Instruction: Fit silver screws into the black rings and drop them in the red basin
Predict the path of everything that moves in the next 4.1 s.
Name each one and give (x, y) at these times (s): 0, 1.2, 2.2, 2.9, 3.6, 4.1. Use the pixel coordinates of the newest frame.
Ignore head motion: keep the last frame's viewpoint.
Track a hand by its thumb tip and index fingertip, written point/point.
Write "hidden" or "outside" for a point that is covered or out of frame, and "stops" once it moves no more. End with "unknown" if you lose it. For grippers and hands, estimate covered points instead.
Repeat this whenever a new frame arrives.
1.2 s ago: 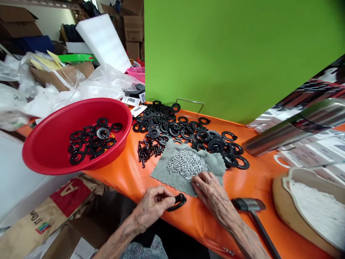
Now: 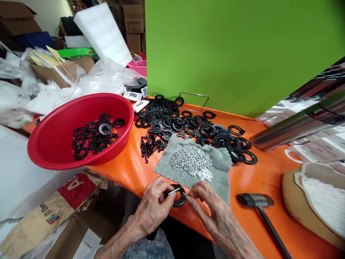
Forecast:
black plastic ring: (177, 195) (181, 205) (173, 196) (174, 199) stops
left hand: (174, 191)/(176, 197) (176, 204)/(178, 203) (171, 198)/(176, 200) stops
right hand: (190, 195)/(190, 201) (176, 213)/(182, 191) (180, 198)/(175, 196) (201, 182)/(196, 182) (199, 185)/(199, 187) (188, 199)/(187, 203)

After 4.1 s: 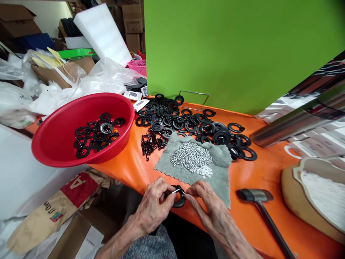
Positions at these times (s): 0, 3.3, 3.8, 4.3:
black plastic ring: (177, 196) (179, 195) (108, 124) hidden
left hand: (174, 193)/(177, 196) (181, 198)/(183, 198) (112, 123)/(112, 117) (144, 159)/(151, 161)

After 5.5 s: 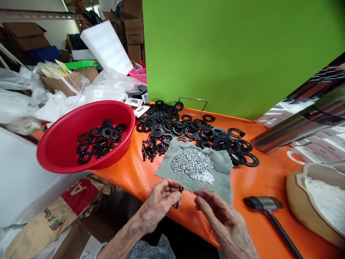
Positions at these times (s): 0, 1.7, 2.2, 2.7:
short black pin: (178, 198) hidden hidden (214, 215)
left hand: (186, 193)/(183, 189) (192, 135)/(195, 133) (183, 196)/(179, 194) (189, 215)/(187, 191)

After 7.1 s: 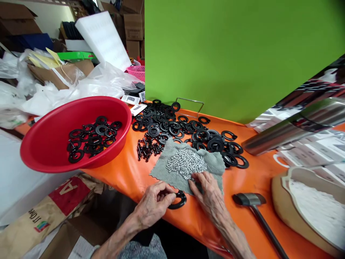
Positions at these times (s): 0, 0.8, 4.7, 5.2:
left hand: (176, 196)/(176, 200) (174, 192)/(175, 196) (143, 157)/(142, 151) (140, 153)/(139, 147)
right hand: (191, 179)/(191, 179) (189, 194)/(190, 202) unknown

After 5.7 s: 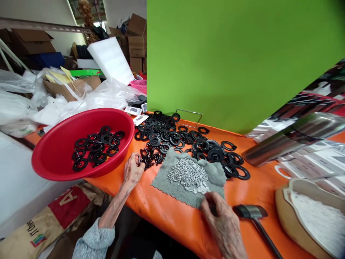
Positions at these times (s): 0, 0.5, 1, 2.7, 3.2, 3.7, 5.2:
short black pin: (139, 160) (161, 189) (182, 212) hidden hidden (210, 222) (186, 213)
left hand: (142, 163)/(140, 156) (164, 195)/(162, 189) (184, 213)/(187, 210) (207, 150)/(216, 143) (214, 145)/(208, 143) (180, 204)/(179, 205) (178, 213)/(184, 215)
right hand: (204, 199)/(204, 199) (196, 209)/(195, 208) (197, 213)/(194, 214) unknown

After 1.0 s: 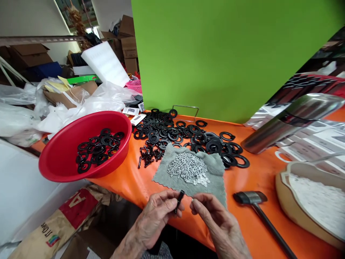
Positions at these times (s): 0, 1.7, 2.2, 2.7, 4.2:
short black pin: (179, 201) hidden hidden (209, 210) (186, 203)
left hand: (180, 201)/(184, 199) (204, 142)/(212, 134) (210, 136)/(204, 135) (180, 196)/(179, 196) (179, 204)/(185, 206)

